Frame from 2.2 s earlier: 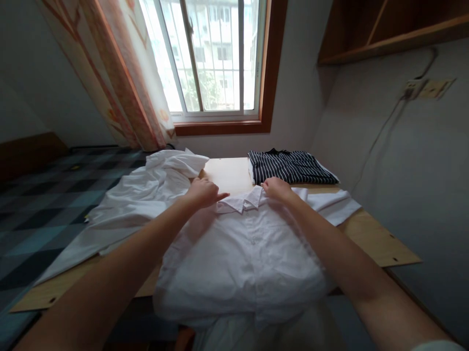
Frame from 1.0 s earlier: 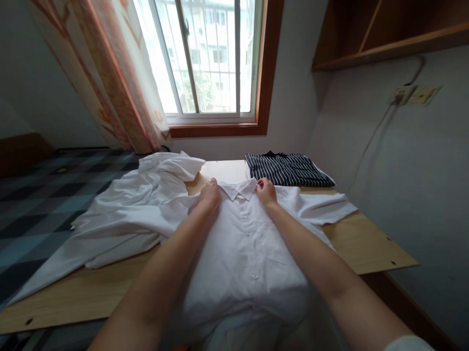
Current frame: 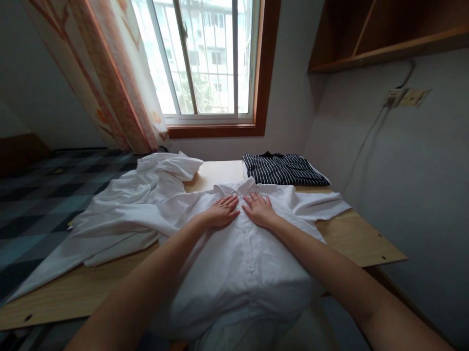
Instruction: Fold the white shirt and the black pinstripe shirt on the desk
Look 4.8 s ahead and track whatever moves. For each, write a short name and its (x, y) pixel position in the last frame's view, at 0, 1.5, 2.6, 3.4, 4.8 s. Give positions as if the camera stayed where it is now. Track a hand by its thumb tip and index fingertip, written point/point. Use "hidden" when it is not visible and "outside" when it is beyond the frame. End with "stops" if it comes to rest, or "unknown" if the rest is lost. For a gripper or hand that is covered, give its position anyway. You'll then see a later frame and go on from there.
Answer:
white button-up shirt: (245, 253) (251, 248) (249, 250) (242, 249) (254, 264)
left hand: (239, 211)/(239, 200) (248, 205)/(243, 194) (247, 205)/(245, 195) (212, 200)/(210, 192) (244, 259)/(248, 257)
right hand: (243, 206)/(244, 197) (282, 182)/(286, 185) (257, 207)/(258, 198) (268, 202)/(270, 193) (229, 229)/(227, 226)

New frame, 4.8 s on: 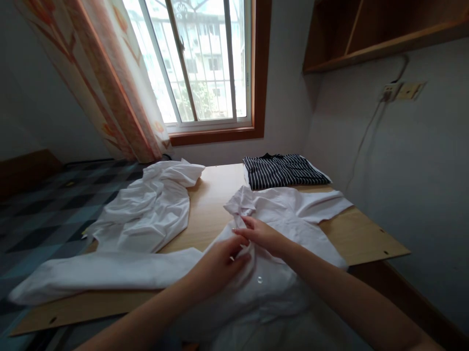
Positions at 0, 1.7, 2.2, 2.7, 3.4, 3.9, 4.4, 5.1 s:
white button-up shirt: (256, 263) (267, 285) (257, 294) (288, 281) (289, 280) (251, 248) (254, 262) (253, 254)
left hand: (247, 259)/(251, 257) (185, 291)/(193, 278) unknown
right hand: (231, 231)/(230, 228) (314, 239)/(308, 233) (341, 233)/(333, 235) (380, 207)/(373, 203) (370, 187)/(362, 182) (332, 164)/(328, 158) (276, 196)/(270, 192) (258, 184)/(265, 192)

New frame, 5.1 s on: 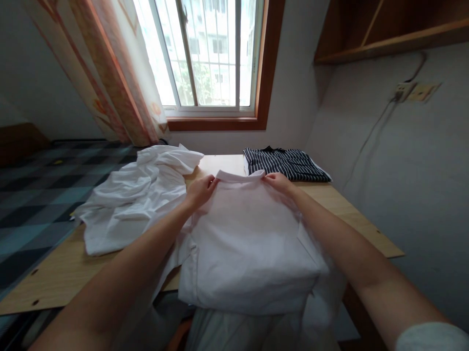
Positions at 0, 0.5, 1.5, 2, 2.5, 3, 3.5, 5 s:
left hand: (219, 178)/(215, 185) (221, 171)/(217, 173) (240, 192)/(242, 187) (222, 195)/(218, 186) stops
right hand: (259, 176)/(264, 185) (262, 164)/(264, 167) (260, 174)/(261, 176) (259, 175)/(261, 177) (237, 184)/(235, 184) (262, 194)/(265, 186) (277, 193)/(275, 186) (271, 195)/(276, 186)

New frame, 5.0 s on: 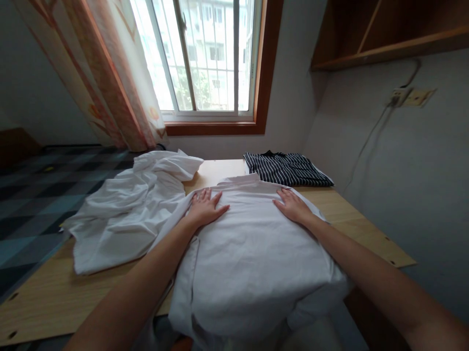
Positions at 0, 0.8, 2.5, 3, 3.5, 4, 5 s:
right hand: (274, 201)/(279, 191) (230, 213)/(232, 200) (257, 197)/(261, 189) (257, 197)/(261, 190) (257, 197)/(261, 190) (257, 197)/(262, 190) (243, 206)/(238, 205)

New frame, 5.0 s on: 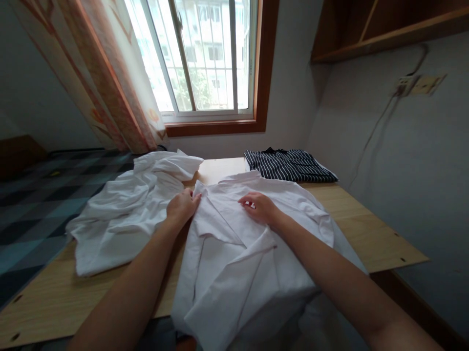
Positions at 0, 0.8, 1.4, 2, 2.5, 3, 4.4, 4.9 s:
left hand: (199, 194)/(194, 197) (204, 198)/(194, 199) (202, 196)/(196, 198) (202, 199)/(196, 199) (202, 200)/(197, 198) (199, 195)/(197, 196) (226, 237)/(222, 236) (213, 248)/(211, 246)
right hand: (244, 205)/(238, 204) (235, 229)/(235, 225) (257, 204)/(255, 207) (250, 249)/(238, 245) (319, 238)/(311, 238) (281, 244)/(272, 224) unknown

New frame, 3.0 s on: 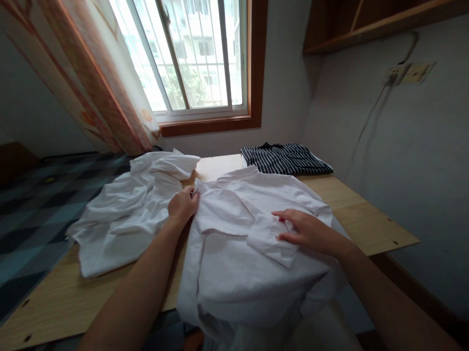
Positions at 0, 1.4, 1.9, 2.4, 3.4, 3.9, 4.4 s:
white button-up shirt: (256, 249) (260, 244) (261, 247) (260, 247) (256, 245) (258, 245) (263, 242)
left hand: (197, 193)/(196, 194) (226, 232)/(223, 232) (215, 243)/(212, 241) (206, 195)/(208, 198) (215, 199)/(201, 191) (195, 201)/(186, 202) (194, 197)/(191, 195)

